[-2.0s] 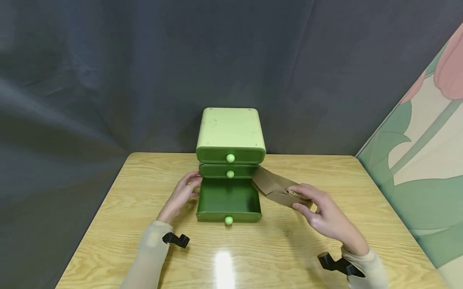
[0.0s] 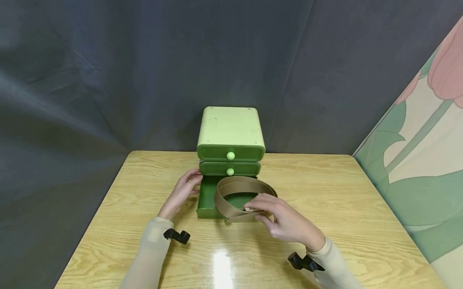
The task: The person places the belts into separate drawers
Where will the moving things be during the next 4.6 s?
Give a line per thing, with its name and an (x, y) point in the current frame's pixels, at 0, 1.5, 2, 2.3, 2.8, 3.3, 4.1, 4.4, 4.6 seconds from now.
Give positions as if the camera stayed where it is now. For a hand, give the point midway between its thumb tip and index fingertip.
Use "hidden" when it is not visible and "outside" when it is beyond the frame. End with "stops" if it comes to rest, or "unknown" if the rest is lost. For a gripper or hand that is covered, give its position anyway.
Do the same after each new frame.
tan woven belt: (245, 197) (231, 194) (231, 193) stops
right hand: (254, 212) (243, 201) (241, 199) (240, 197) (238, 198) stops

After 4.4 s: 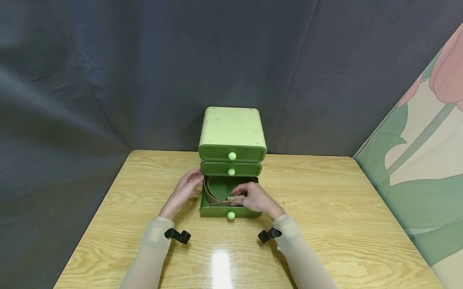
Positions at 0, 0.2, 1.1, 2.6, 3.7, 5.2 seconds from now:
right hand: (236, 200) (236, 199) (238, 207) (233, 217) (232, 210) (234, 200)

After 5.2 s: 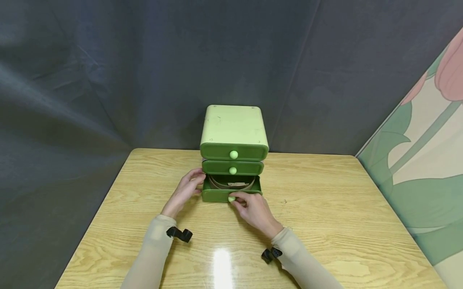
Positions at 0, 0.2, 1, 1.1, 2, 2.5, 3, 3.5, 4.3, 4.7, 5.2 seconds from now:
right hand: (235, 199) (235, 198) (234, 196) (233, 196) (235, 191) (235, 189) (235, 187) stops

